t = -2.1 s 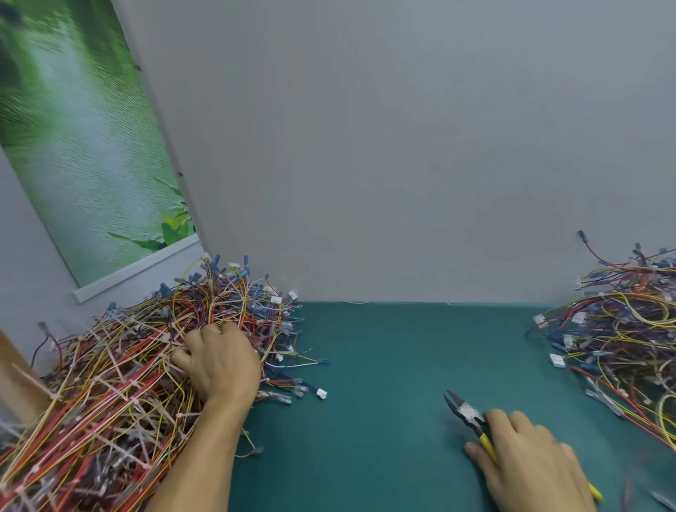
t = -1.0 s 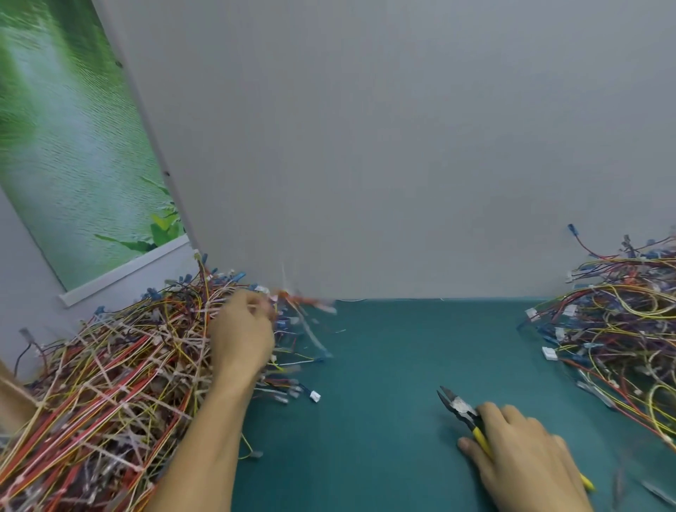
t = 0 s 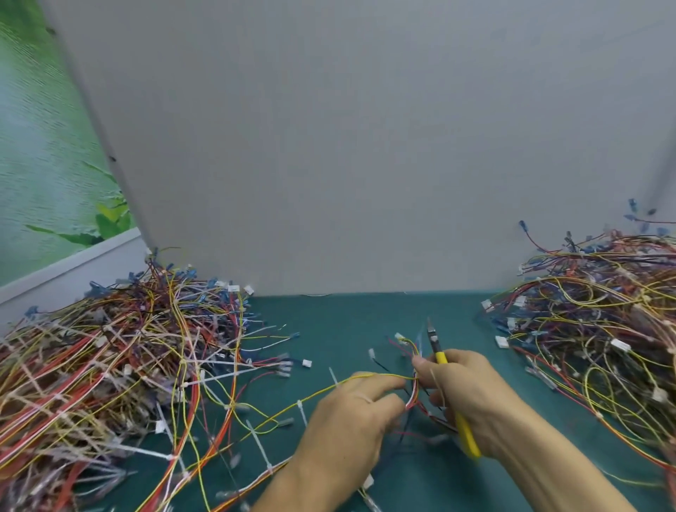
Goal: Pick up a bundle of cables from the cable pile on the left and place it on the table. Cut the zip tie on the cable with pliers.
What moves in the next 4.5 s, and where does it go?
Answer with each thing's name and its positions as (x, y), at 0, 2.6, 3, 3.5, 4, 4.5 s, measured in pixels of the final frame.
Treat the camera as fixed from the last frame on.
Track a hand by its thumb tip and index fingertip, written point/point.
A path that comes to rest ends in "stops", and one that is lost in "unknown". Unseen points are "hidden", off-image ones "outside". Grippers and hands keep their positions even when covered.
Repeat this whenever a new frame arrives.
yellow-handled cutting pliers: (446, 375) (606, 211) (562, 209) (507, 434) (542, 356) (569, 408)
multicolored cable bundle with zip ties: (283, 454) (458, 241) (432, 192) (431, 476) (396, 413) (406, 460)
left hand: (399, 420)/(401, 417) (346, 273)/(371, 280) (288, 179)/(304, 173) (334, 403)/(334, 407) (306, 400)/(304, 412) (305, 395)/(300, 417)
right hand: (412, 364)/(417, 374) (556, 173)/(558, 174) (546, 171)/(559, 171) (460, 397)/(481, 390) (545, 309)/(541, 331) (525, 308)/(526, 330)

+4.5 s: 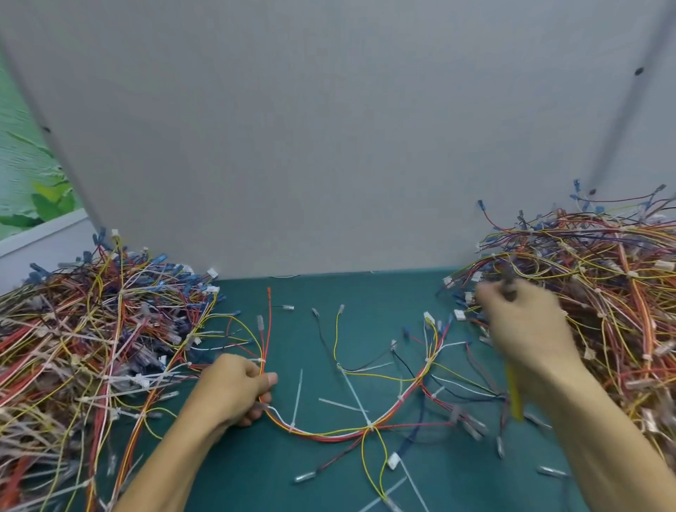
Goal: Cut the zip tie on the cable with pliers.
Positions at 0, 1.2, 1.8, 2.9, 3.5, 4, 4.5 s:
yellow-handled cutting pliers: (512, 369) (484, 397) (481, 399) (499, 347) (492, 354) (466, 337) (475, 311)
multicolored cable bundle with zip ties: (369, 428) (365, 435) (372, 460) stops
left hand: (271, 375)/(266, 396) (264, 372)/(267, 362) (272, 402)/(271, 396) (280, 396)/(269, 391) (281, 396)/(270, 392) (285, 360)/(278, 368) (318, 355)/(316, 359)
right hand: (477, 281)/(478, 301) (424, 380)/(441, 379) (420, 393)/(442, 392) (475, 291)/(473, 314) (445, 346)/(459, 348) (421, 341)/(452, 323) (440, 330)/(467, 317)

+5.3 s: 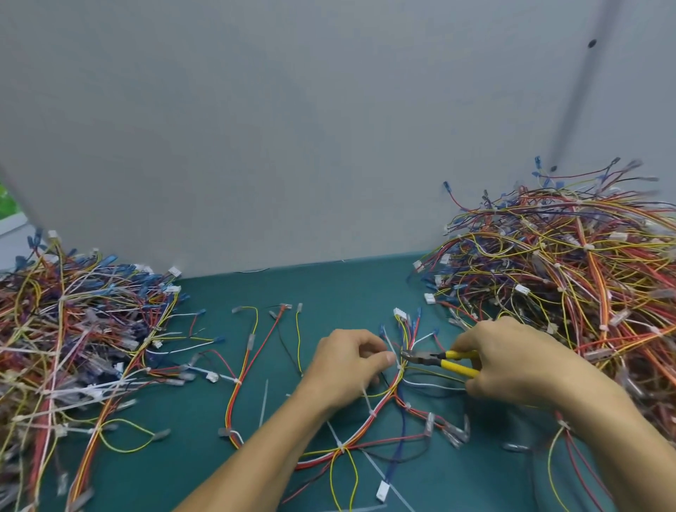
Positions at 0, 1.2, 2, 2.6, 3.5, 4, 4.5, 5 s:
yellow-handled cutting pliers: (452, 362) (446, 370) (444, 370) (443, 371) (466, 422) (464, 422) stops
left hand: (394, 356)/(390, 357) (392, 351)/(392, 364) (392, 352)/(391, 366) (367, 341)/(376, 340) (402, 404)/(412, 390) (410, 387)/(411, 396) stops
right hand: (456, 377)/(437, 345) (457, 373)/(444, 351) (450, 361)/(429, 336) (446, 376)/(425, 344) (473, 420)/(453, 388) (469, 422)/(457, 394) (467, 422)/(453, 390) (462, 419)/(446, 386)

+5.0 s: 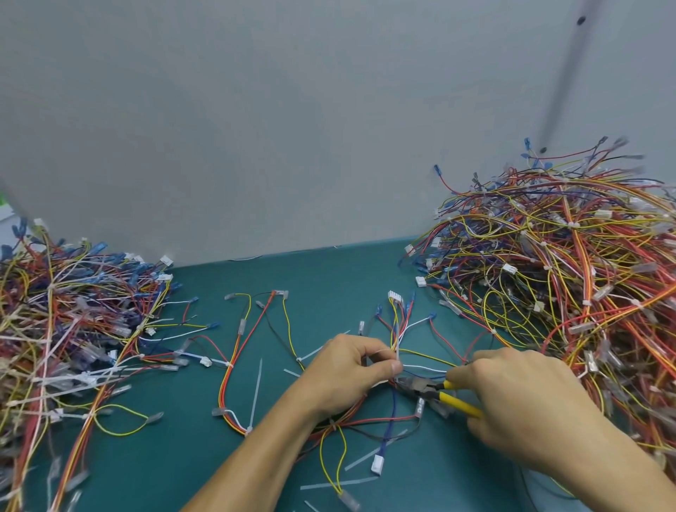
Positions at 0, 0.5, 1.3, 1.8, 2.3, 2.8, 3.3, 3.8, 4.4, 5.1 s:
yellow-handled cutting pliers: (448, 396) (449, 397) (427, 391) (423, 406) (416, 404) (412, 404) (412, 405) (409, 407) (399, 401) (386, 410)
bunch of white zip tie tails: hidden hidden (314, 322) (347, 356) (341, 364) (340, 364) (341, 361) (285, 320) (319, 366) (316, 375)
left hand: (402, 363)/(400, 373) (401, 362)/(402, 371) (323, 355)/(321, 346) (367, 378)/(359, 383) (355, 372)/(353, 384) (356, 372)/(351, 385) (356, 371)/(350, 387) (298, 335)/(306, 341) (336, 389)/(328, 399) (327, 403)/(325, 409)
right hand: (451, 394)/(435, 363) (452, 390)/(433, 361) (419, 392)/(421, 356) (417, 403)/(421, 374) (418, 404)/(425, 381) (418, 403)/(425, 383) (422, 409)/(428, 395) (416, 409)/(419, 388) (400, 399)/(410, 384) (394, 410)/(414, 402)

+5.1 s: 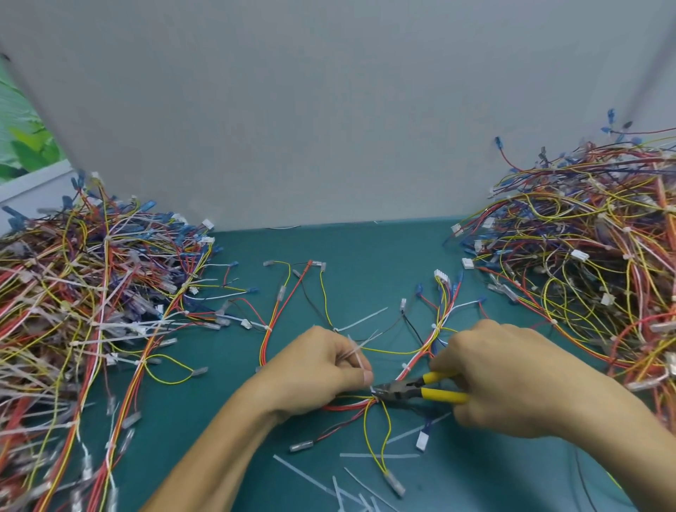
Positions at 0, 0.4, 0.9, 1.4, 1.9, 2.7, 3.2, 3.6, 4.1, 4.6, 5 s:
yellow-handled cutting pliers: (433, 390) (432, 390) (431, 395) (406, 371) (378, 394) (399, 391) (388, 400) (388, 401) (389, 401) (386, 374) (371, 400)
multicolored cable bundle with zip ties: (374, 398) (374, 400) (374, 406) (372, 405) (366, 409) (401, 406) (387, 412) (387, 413) (388, 412) (391, 409) (377, 417)
bunch of white zip tie tails: (359, 347) (360, 347) (358, 345) (262, 269) (301, 339) (312, 351) (311, 357) (312, 357) (313, 358) (227, 280) (216, 284)
left hand: (369, 376)/(367, 382) (368, 375)/(368, 383) (370, 373)/(367, 381) (272, 287)/(286, 298) (314, 368)/(313, 356) (337, 359)/(336, 365) (335, 371)/(333, 376) (336, 371)/(333, 375) (336, 370)/(331, 375) (257, 286)/(249, 295) (229, 310)/(240, 300)
right hand: (441, 391)/(466, 385) (446, 391)/(466, 387) (440, 390)/(460, 385) (390, 389)/(404, 352) (367, 402)/(383, 379) (394, 394)/(409, 381) (389, 404)/(406, 386) (396, 406)/(409, 390) (403, 403)/(411, 390) (380, 377)/(394, 363) (373, 397)/(374, 375)

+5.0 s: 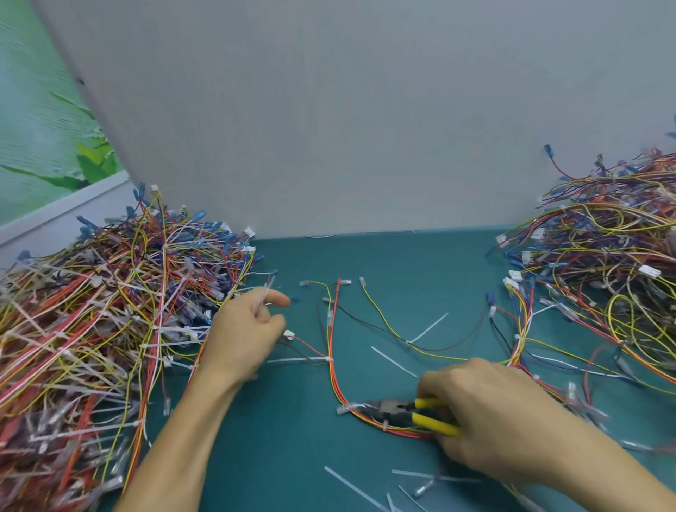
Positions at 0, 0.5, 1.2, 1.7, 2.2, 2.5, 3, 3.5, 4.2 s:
yellow-handled cutting pliers: (423, 416) (437, 414) (368, 345) (362, 335) (380, 337) (393, 316) (393, 406) (388, 404) (381, 402)
multicolored cable bundle with zip ties: (431, 435) (448, 437) (470, 450) (439, 452) (451, 455) (470, 447) (398, 454) (391, 449) (386, 447)
bunch of white zip tie tails: (265, 292) (299, 335) (317, 342) (306, 319) (338, 338) (341, 347) (330, 334) stops
left hand: (276, 318)/(288, 309) (314, 367)/(304, 360) (330, 377)/(322, 375) (337, 330)/(328, 336) (359, 360)/(362, 347) (357, 354)/(342, 370) (356, 352)/(347, 360) stops
right hand: (426, 414)/(424, 390) (448, 419)/(437, 395) (357, 363)/(366, 350) (341, 343)/(352, 338) (359, 353)/(358, 342) (365, 317)/(377, 323) (392, 404)/(400, 397) (376, 404)/(397, 399) (390, 400)/(399, 402)

